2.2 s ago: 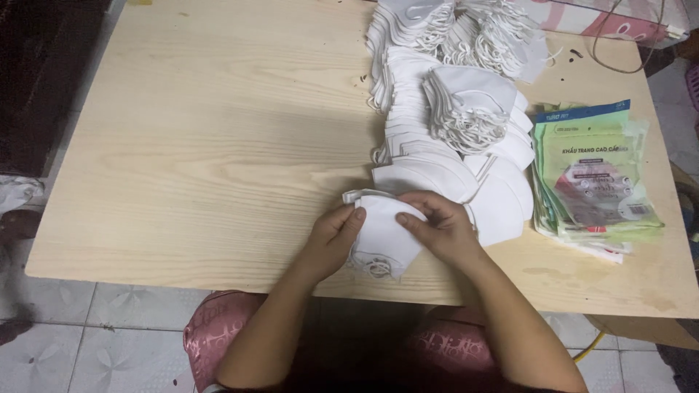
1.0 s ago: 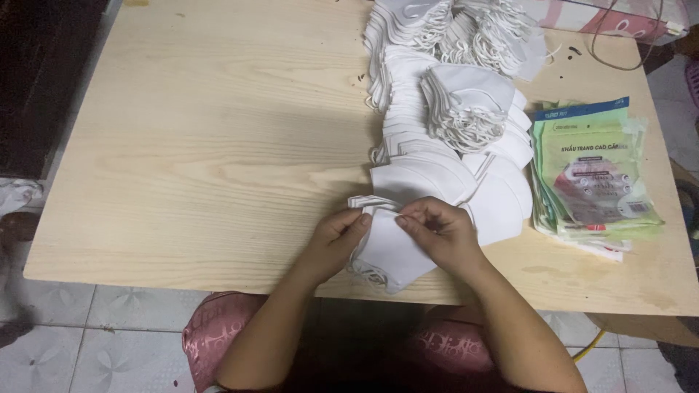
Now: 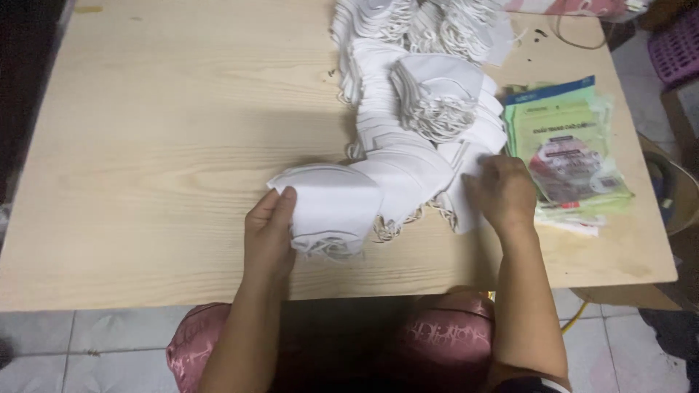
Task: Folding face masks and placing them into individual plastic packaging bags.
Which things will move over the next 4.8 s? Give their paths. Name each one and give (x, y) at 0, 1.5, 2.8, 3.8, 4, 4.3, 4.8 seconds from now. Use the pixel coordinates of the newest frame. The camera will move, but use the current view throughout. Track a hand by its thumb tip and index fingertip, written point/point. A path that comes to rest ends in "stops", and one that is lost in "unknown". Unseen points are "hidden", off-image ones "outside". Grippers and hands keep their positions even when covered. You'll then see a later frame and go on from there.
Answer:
stack of white folded face masks: (330, 207) (366, 236) (310, 201) (313, 203) (315, 203) (329, 207) (370, 223)
white folded face mask: (472, 188) (383, 242) hidden hidden hidden hidden hidden
white folded face mask: hidden hidden (383, 187) (383, 187) (384, 186) (428, 164) (384, 218)
left hand: (291, 190)/(301, 182) (335, 209)/(354, 220) (283, 193)/(285, 179) (273, 183)/(284, 177) (273, 182)/(285, 176) (294, 191)/(303, 184) (345, 202)/(357, 199)
right hand: (475, 179)/(484, 161) (382, 223)/(382, 215) (398, 185)/(400, 175) (397, 182)/(396, 176) (396, 180)/(396, 175) (468, 162)/(469, 160) (406, 200)/(405, 193)

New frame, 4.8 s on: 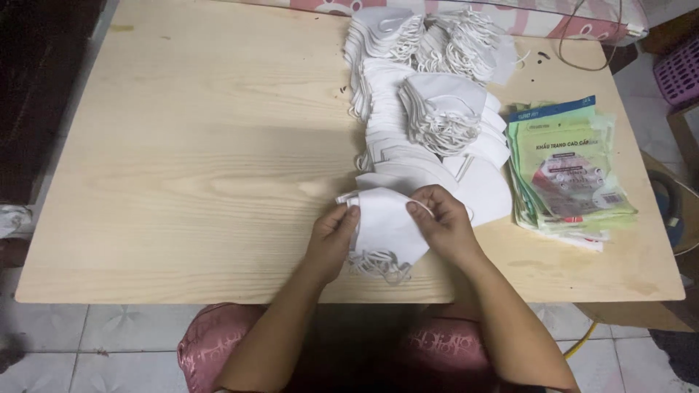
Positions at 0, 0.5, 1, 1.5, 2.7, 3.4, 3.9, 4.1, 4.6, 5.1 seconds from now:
stack of white folded face masks: (377, 229) (383, 225) (385, 226) (384, 238) (327, 207) (333, 210) (363, 226) (367, 229) (331, 203) (314, 199)
white folded face mask: hidden hidden hidden (385, 194) (388, 197) (396, 218) (377, 226) hidden hidden hidden
left hand: (353, 208)/(365, 206) (352, 196)/(371, 203) (369, 201)/(376, 204) (357, 227)/(370, 219) (304, 193)/(298, 178) (321, 205)/(320, 191) (334, 203)/(348, 205) (339, 209)/(352, 211) (297, 190)/(306, 183) (279, 187)/(289, 178)
right hand: (411, 208)/(410, 201) (408, 203)/(408, 197) (408, 204)/(406, 200) (391, 234)/(397, 211) (393, 211)/(399, 179) (417, 205)/(418, 198) (398, 211)/(398, 209) (392, 214)/(393, 212) (393, 212)/(402, 179) (398, 205)/(403, 194)

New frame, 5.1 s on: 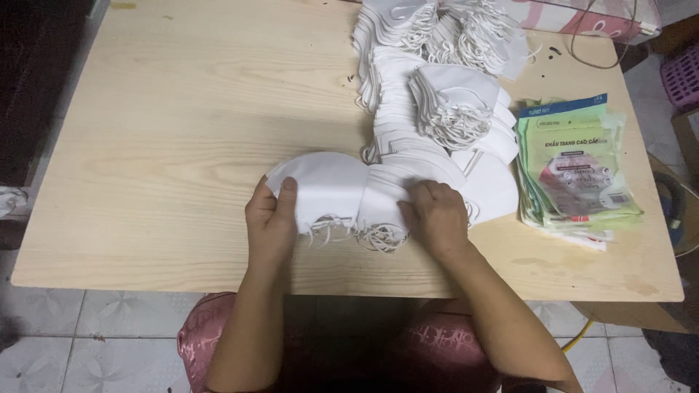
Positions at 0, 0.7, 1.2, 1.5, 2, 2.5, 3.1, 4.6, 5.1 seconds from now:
stack of white folded face masks: (321, 191) (315, 189) (316, 188) (312, 183) (356, 221) (364, 223) (361, 220) (334, 191) (373, 213)
white folded face mask: (389, 196) (387, 197) (387, 197) (401, 188) (374, 219) hidden hidden hidden hidden
white folded face mask: hidden hidden hidden hidden hidden hidden (393, 179) (419, 203) (386, 212)
left hand: (286, 177)/(296, 169) (280, 176)/(288, 166) (282, 178)/(286, 163) (281, 180)/(281, 162) (329, 193)/(343, 190) (335, 200)/(348, 199) (335, 192)/(348, 189) (301, 182)/(300, 164) (341, 199)/(344, 188)
right hand: (404, 199)/(409, 188) (413, 194)/(414, 188) (411, 201)/(418, 192) (430, 196)/(436, 185) (400, 221)/(400, 203) (399, 218)/(403, 206) (405, 211)/(405, 204) (435, 197)/(446, 191) (396, 206)/(404, 202)

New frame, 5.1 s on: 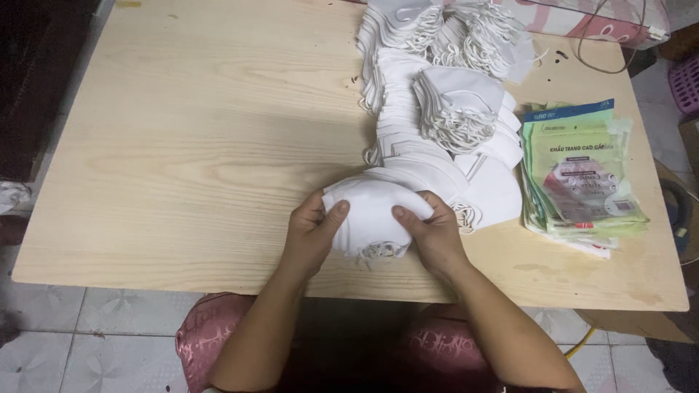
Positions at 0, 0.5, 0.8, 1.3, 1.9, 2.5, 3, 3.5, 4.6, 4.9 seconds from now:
stack of white folded face masks: (374, 216) (314, 185) (317, 187) (319, 187) (346, 212) (373, 228) (368, 230) (350, 208) (368, 224) (350, 214)
white folded face mask: hidden (387, 198) (387, 198) (388, 199) (392, 216) hidden hidden hidden hidden hidden
white folded face mask: hidden hidden hidden hidden hidden (389, 185) (389, 185) (401, 191) (381, 222) hidden
left hand: (341, 202)/(344, 191) (277, 173)/(277, 164) (281, 174)/(281, 166) (282, 177)/(281, 170) (319, 196)/(318, 187) (345, 213)/(349, 198) (349, 222)/(354, 205) (319, 197)/(313, 180) (346, 205)/(342, 191) (319, 193)/(317, 181)
right hand: (397, 209)/(405, 205) (397, 203)/(405, 181) (402, 205)/(408, 182) (403, 198)/(405, 191) (413, 206)/(416, 204) (421, 196)/(413, 204) (404, 207)/(411, 187) (409, 207)/(413, 196) (401, 211)/(406, 205) (403, 210)/(391, 202)

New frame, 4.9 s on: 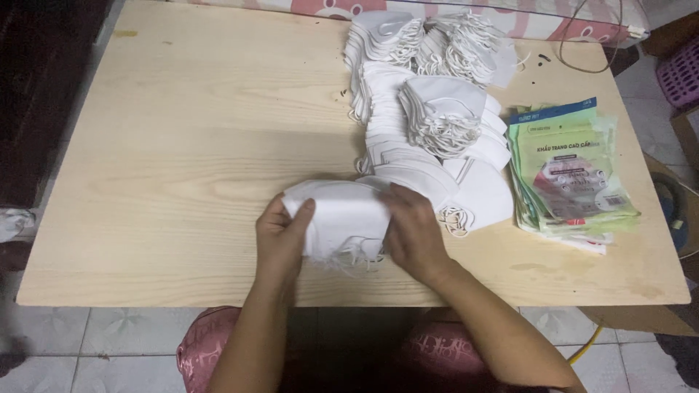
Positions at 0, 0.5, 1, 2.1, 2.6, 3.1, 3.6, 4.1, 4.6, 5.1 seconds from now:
stack of white folded face masks: (341, 221) (309, 239) (306, 244) (312, 257) (311, 247) (334, 242) (343, 237) (348, 239) (317, 253) (329, 262)
left hand: (311, 202)/(308, 191) (238, 197)/(271, 190) (227, 209)/(279, 210) (252, 217)/(290, 220) (250, 215)/(288, 217) (280, 184)/(319, 190) (323, 233)/(330, 217) (293, 212)/(329, 203) (286, 202)/(323, 211) (297, 202)/(314, 219)
right hand: (390, 214)/(378, 207) (329, 241)/(326, 222) (316, 252)/(313, 231) (311, 266)/(315, 231) (316, 263)/(319, 230) (351, 245)/(350, 216) (407, 198)/(396, 179) (376, 227)/(371, 212) (325, 282)/(325, 262) (343, 272)/(340, 237)

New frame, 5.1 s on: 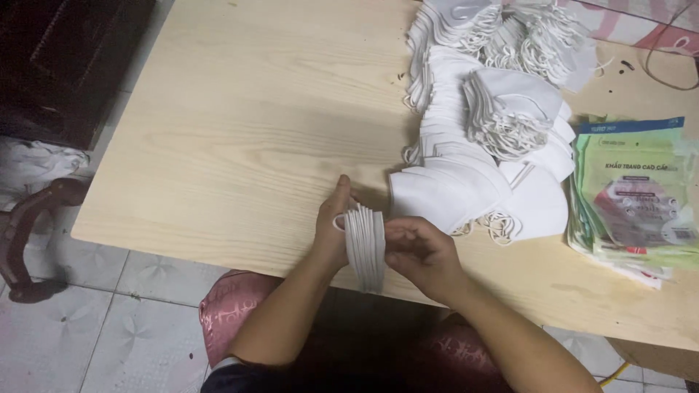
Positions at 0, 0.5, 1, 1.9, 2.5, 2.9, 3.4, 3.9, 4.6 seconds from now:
stack of white folded face masks: (366, 247) (374, 248) (377, 247) stops
left hand: (342, 181)/(356, 201) (349, 180)/(359, 202) (351, 177)/(362, 203) stops
right hand: (381, 259)/(383, 223) (393, 248)/(383, 234) (400, 241)/(387, 220) (395, 251)/(392, 223) (393, 249)/(388, 225) (398, 244)/(394, 215) (387, 252)/(386, 223) (398, 240)/(394, 204) (402, 242)/(392, 214)

